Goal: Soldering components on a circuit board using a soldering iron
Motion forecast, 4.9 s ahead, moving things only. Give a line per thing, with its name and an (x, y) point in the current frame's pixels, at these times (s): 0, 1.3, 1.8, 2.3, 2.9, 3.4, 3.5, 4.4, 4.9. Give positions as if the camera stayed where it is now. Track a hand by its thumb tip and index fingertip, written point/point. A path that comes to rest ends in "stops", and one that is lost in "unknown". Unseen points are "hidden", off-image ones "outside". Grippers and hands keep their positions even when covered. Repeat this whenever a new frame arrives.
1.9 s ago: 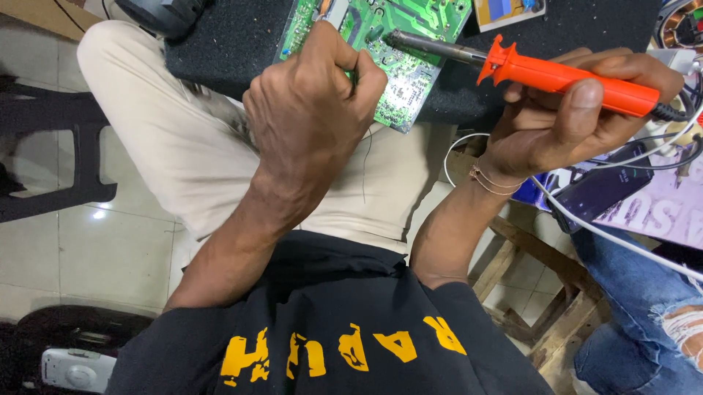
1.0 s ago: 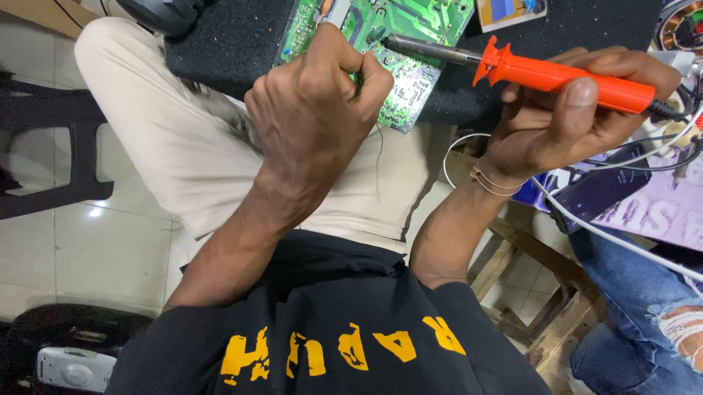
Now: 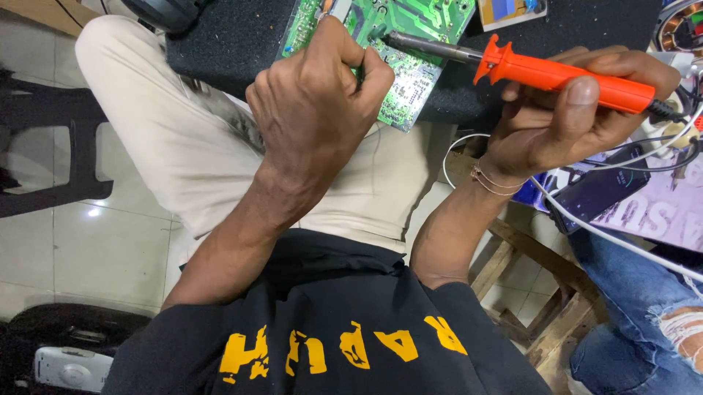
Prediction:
orange-handled soldering iron: (521, 68) (525, 68) (528, 59) (524, 58) (528, 47) (541, 53) (541, 49) (551, 46) (553, 50)
thin solder wire: (377, 134) (372, 140) (368, 144) (356, 146) (340, 155) (325, 157) (317, 157) hidden hidden
left hand: (365, 54)/(349, 71) (361, 52)/(347, 72) (362, 56)/(346, 74) (358, 57)/(342, 76) (356, 47)/(338, 69) (350, 48)/(334, 69) (350, 49)/(334, 69) (367, 32)/(366, 7) (368, 12)/(360, 44)
right hand: (585, 81)/(596, 72) (587, 80)/(597, 72) (591, 73)/(603, 61) (594, 65)/(600, 57) (611, 41)/(589, 48) (636, 62)/(606, 55) (641, 60)/(612, 53) (640, 70)/(626, 50) (642, 69)/(622, 53)

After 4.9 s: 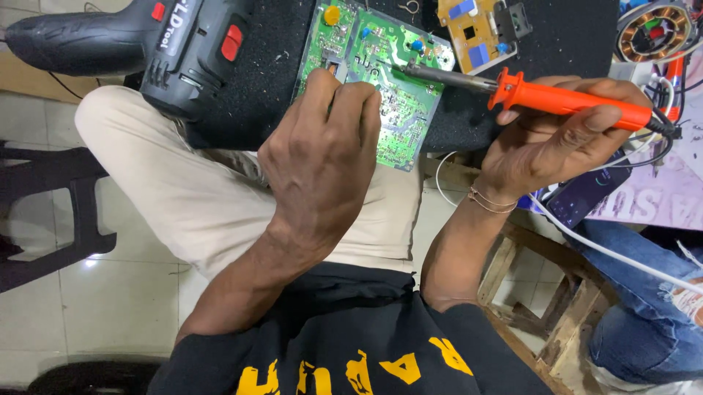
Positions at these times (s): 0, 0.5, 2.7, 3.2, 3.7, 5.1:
orange-handled soldering iron: (527, 94) (533, 93) (566, 98) (570, 100) (570, 102) (551, 97)
left hand: (364, 82)/(360, 109) (332, 91)/(340, 57) outside/(253, 1) unknown
right hand: (605, 110)/(586, 92) (616, 111)/(598, 99) (649, 134)/(597, 108) (654, 141)/(598, 113) (651, 140)/(596, 112) (632, 127)/(592, 104)

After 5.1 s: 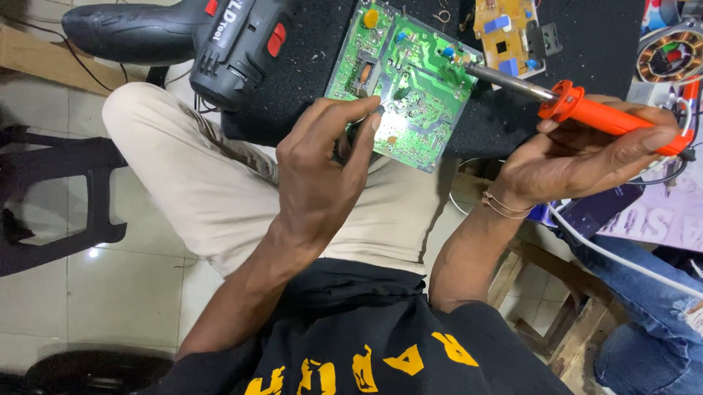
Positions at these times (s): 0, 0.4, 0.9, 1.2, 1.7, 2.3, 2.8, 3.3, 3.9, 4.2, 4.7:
small dark component with wire leads: (380, 111) (388, 105) (390, 105) (390, 105) (391, 103) (393, 104) hidden hidden hidden hidden hidden
left hand: (375, 119)/(379, 100) (384, 112)/(386, 93) (385, 113)/(388, 90) (385, 110)/(388, 89) (386, 109)/(389, 88) (387, 109)/(390, 93) (384, 106)/(382, 109) (382, 100)/(378, 117) (386, 96)/(386, 104) (385, 97)/(380, 114) (385, 100)/(375, 118)
right hand: (653, 136)/(612, 115) (654, 135)/(612, 116) (648, 137)/(613, 118) (647, 137)/(612, 116) (647, 139)/(615, 120) (648, 138)/(615, 117) (650, 137)/(613, 118) (645, 139)/(626, 111) (646, 137)/(617, 120) (643, 140)/(620, 114) (650, 137)/(612, 122)

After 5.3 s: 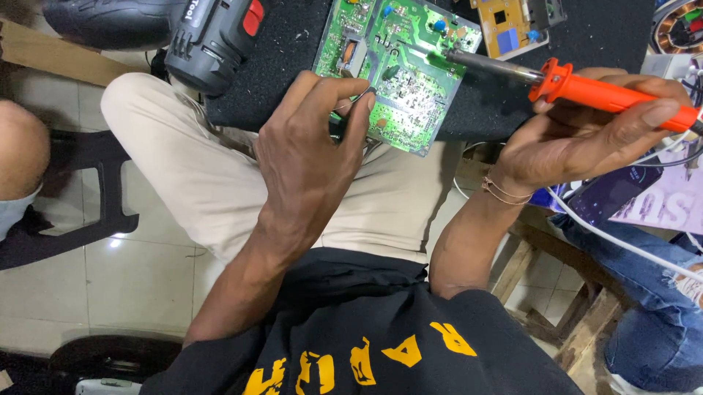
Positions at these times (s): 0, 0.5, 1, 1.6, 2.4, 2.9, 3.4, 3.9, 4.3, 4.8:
green circuit board: (395, 66) (395, 66) (395, 66) (403, 64) (408, 61) (417, 61) stops
small dark component with wire leads: (370, 90) (375, 92) (375, 90) (383, 83) (394, 73) (403, 66) (396, 67) (400, 68) (401, 65) (402, 74)
left hand: (367, 96)/(366, 89) (369, 94)/(367, 94) (371, 95)/(370, 87) (377, 87)/(377, 76) (389, 74)/(386, 71) (398, 67)/(388, 74) (385, 70)/(393, 55) (392, 65)/(396, 64) (394, 64)/(392, 66) (392, 76)/(399, 62)
right hand: (656, 111)/(627, 89) (655, 110)/(616, 96) (653, 108)/(619, 91) (650, 110)/(618, 94) (651, 115)/(631, 90) (650, 114)/(624, 92) (656, 109)/(626, 103) (652, 110)/(626, 97) stops

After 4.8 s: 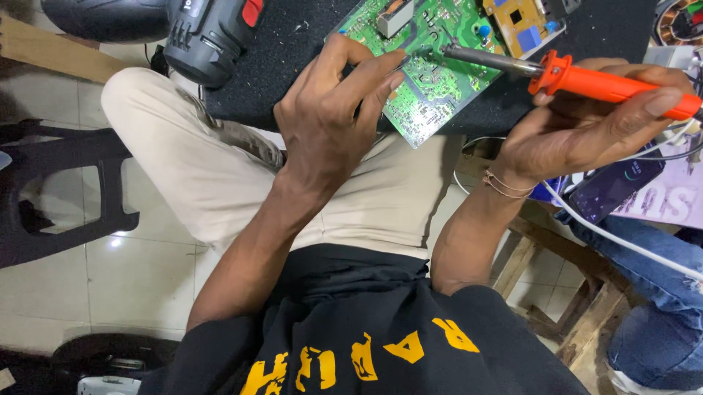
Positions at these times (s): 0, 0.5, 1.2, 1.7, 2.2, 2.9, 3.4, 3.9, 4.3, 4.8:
small dark component with wire leads: (404, 64) (407, 61) (407, 61) (408, 66) (410, 62) (407, 53) (406, 47) (407, 47) (396, 52) (388, 70)
left hand: (394, 67)/(400, 52) (427, 98)/(404, 46) (416, 95)/(401, 43) (403, 67)/(405, 57) (407, 58)/(400, 64) (397, 54)/(395, 66) (393, 55)/(396, 52) (396, 54)/(391, 64) (394, 55)/(389, 57) (394, 69)/(387, 72)

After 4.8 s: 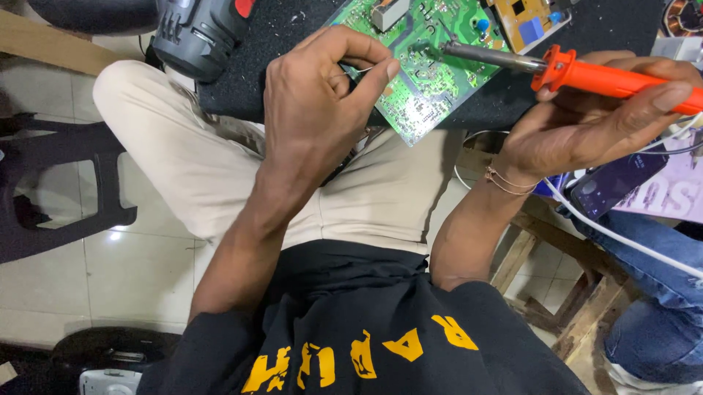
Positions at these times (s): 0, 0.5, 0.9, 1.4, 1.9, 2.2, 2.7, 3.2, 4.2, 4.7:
left hand: (393, 62)/(386, 65) (372, 64)/(385, 43) (368, 66)/(375, 54) (369, 66)/(383, 50) (385, 80)/(387, 73) (377, 80)/(382, 76) (371, 80)/(377, 84) (373, 83)/(381, 72) (382, 71)/(391, 70) (385, 67)/(392, 69)

